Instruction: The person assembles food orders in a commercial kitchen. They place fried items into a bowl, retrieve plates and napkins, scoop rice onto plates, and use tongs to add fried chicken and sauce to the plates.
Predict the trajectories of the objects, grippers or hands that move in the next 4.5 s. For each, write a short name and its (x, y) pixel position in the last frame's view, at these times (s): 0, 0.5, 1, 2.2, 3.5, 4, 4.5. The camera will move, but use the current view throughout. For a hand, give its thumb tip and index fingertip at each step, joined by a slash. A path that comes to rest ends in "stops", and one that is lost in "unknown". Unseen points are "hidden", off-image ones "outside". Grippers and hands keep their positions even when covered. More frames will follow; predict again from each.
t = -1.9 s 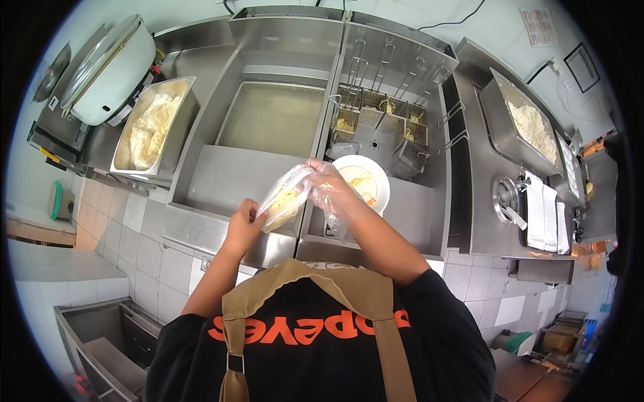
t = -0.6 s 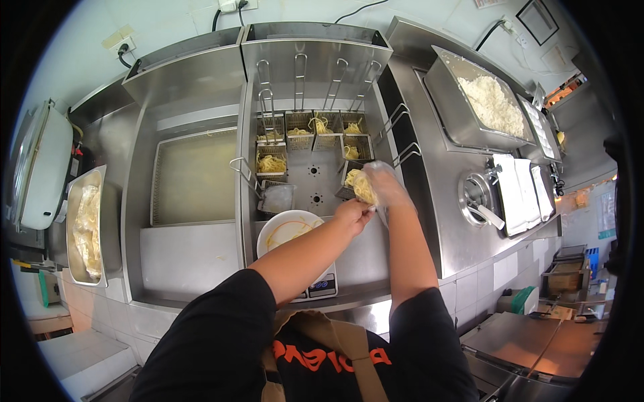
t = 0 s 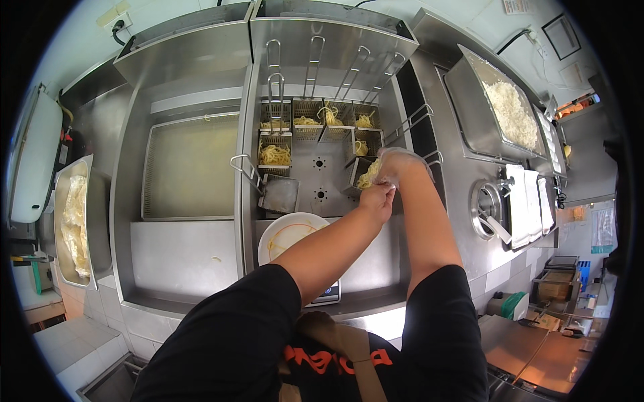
clear plastic noodle bag: (374, 174) (373, 178) (388, 163) hidden hidden hidden hidden
left hand: (388, 182)/(386, 176) (383, 188)/(382, 179) (228, 243)/(233, 235) (214, 326)/(210, 317) (214, 327)/(213, 320) stops
right hand: (380, 180)/(386, 169) (389, 181)/(388, 176) (411, 158)/(406, 153) (299, 203)/(298, 202) (288, 206)/(288, 207) (291, 202)/(290, 202) (286, 205)/(287, 204)

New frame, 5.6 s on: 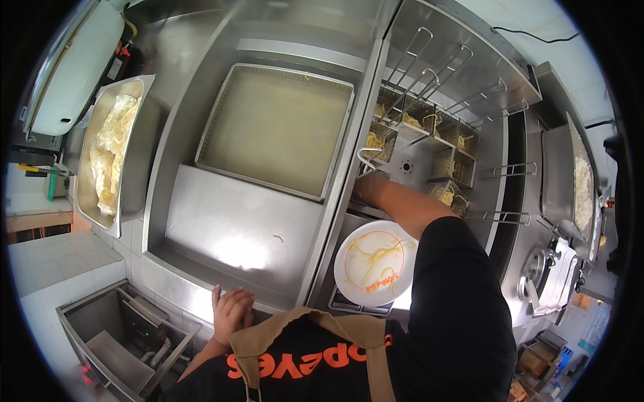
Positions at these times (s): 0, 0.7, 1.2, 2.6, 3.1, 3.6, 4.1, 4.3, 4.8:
crumpled clear plastic bags: hidden (428, 184) (320, 306) (75, 276) (51, 261) (38, 221) (36, 224) (33, 215) (31, 181)
left hand: (247, 307)/(251, 299) (246, 301)/(249, 291) (304, 342)/(304, 315) (79, 282)/(68, 274) (52, 272)/(47, 267) (37, 223)/(38, 220) (36, 226)/(36, 225) (32, 219)/(32, 215) (31, 182)/(30, 179)
right hand: (359, 192)/(360, 191) (432, 187)/(441, 167) (312, 313)/(311, 266) (75, 277)/(77, 277) (55, 262)/(56, 262) (39, 222)/(37, 222) (36, 223)/(34, 225) (33, 217)/(34, 219) (32, 182)/(33, 179)

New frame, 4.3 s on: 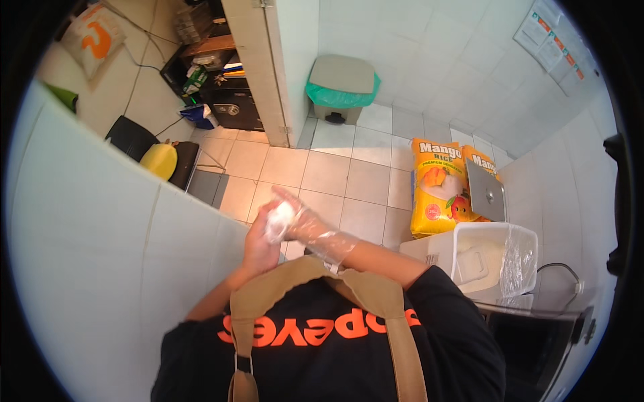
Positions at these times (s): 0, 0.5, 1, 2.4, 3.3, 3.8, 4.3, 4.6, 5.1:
crumpled clear plastic bags: (279, 220) (372, 101) (353, 64) hidden hidden hidden hidden hidden hidden
rectangular steel lid: (486, 191) (486, 191) (486, 191) (486, 191) (486, 191) (486, 191) (486, 191) (489, 196) (490, 176)
left hand: (264, 215)/(275, 206) (371, 103)/(379, 94) (344, 66)/(347, 64) (372, 94)/(372, 97) (393, 229)/(393, 230) (434, 204)/(433, 206) (463, 179)/(453, 181) (467, 183)/(464, 186) (449, 153)/(448, 152)
right hand: (270, 223)/(265, 197) (372, 104)/(374, 99) (350, 61)/(348, 61) (373, 201)/(362, 202) (268, 264)/(271, 263) (289, 293)/(287, 294) (330, 245)/(330, 249) (403, 213)/(399, 219) (466, 187)/(466, 203)

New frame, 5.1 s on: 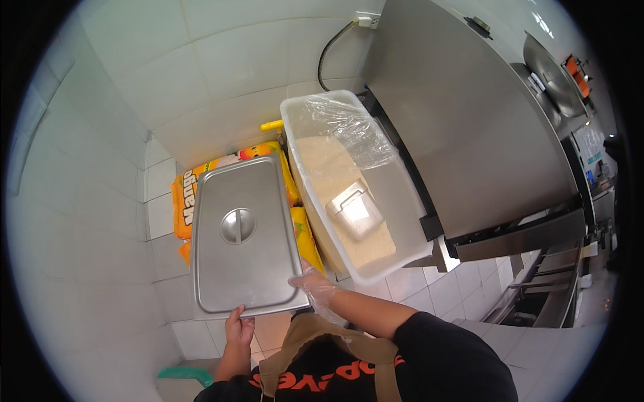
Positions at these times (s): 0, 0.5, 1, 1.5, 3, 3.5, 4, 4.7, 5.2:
rectangular steel lid: (243, 233) (324, 203) (350, 194) (346, 196) hidden hidden hidden hidden hidden
steel pan of bagged noodles: hidden hidden hidden hidden (553, 157) (546, 153) (559, 177) (579, 193) (578, 229)
left hand: (239, 305)/(238, 305) (318, 285)/(319, 277) (366, 250)/(364, 248) (353, 252)/(364, 266) (546, 180)/(537, 177) (534, 154)/(531, 150) (546, 183)/(543, 176) (569, 183)/(569, 181) (571, 214)/(571, 216)
right hand: (289, 278)/(295, 255) (384, 260)/(385, 242) (438, 337)/(436, 330) (429, 337)/(427, 336) (508, 307)/(506, 308) (548, 247)/(546, 248) (552, 180)/(547, 180) (569, 204)/(567, 202) (561, 274)/(560, 283)

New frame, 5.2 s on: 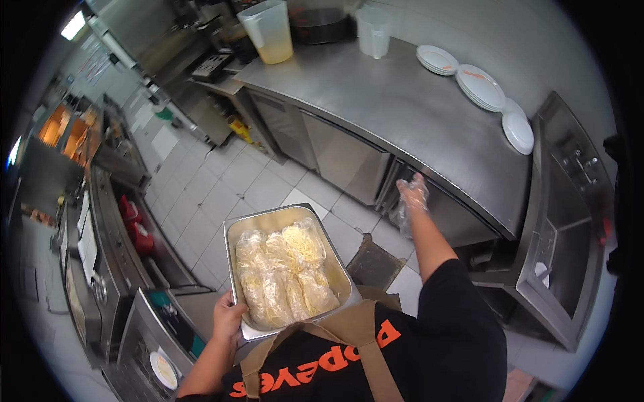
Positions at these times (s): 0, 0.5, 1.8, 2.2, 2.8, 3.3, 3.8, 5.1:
steel pan of bagged noodles: (285, 271) (300, 247) (262, 265) hidden hidden hidden hidden hidden
steel refrigerator door: (443, 213) (423, 263) (134, 361) (134, 361) (182, 332) (169, 294) hidden hidden
small white plate: (518, 133) (518, 133) (518, 133) (518, 133) (518, 133) (518, 133) (488, 152) (446, 180)
small white plate: (512, 110) (512, 110) (512, 110) (512, 110) (512, 110) (512, 110) (512, 110) (409, 136)
left hand: (246, 309)/(248, 295) (253, 249)/(260, 243) (263, 235)/(267, 235) (282, 205)/(289, 208) (243, 255)/(248, 252) (140, 202)/(141, 195) (303, 123)/(328, 113) (385, 118)/(378, 117)
right hand: (398, 182)/(417, 173) (366, 287)/(385, 286) (304, 292)/(324, 297) (221, 342)/(225, 329) (222, 345)/(248, 338) (215, 273)/(245, 260) (490, 68)/(506, 79) (471, 84)/(483, 120)

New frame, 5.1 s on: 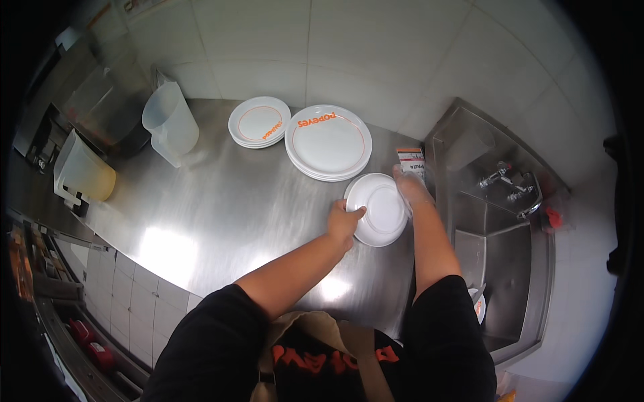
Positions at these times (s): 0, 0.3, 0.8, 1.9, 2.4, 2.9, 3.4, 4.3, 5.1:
small white plate: (377, 209) (375, 209) (381, 212) (367, 205) (263, 127) (265, 112) (265, 112) hidden hidden
small white plate: (352, 193) (351, 190) (356, 192) (356, 218) (263, 131) (265, 116) (265, 116) hidden hidden
empty translucent plastic pitcher: (171, 124) (171, 124) (171, 124) (171, 124) (171, 124) (171, 124) (196, 135) outside outside
left hand: (363, 207)/(353, 202) (365, 207)/(352, 200) (374, 206)/(360, 197) (364, 215)/(356, 175) (266, 151)/(276, 141) (243, 146)/(223, 124) (213, 158)/(213, 150) outside (333, 366)/(334, 363)
right hand: (395, 166)/(401, 178) (399, 170)/(405, 184) (407, 175)/(406, 191) (395, 197)/(381, 194) (363, 176)/(374, 162) (332, 170)/(352, 150) (290, 252)/(311, 232) outside outside

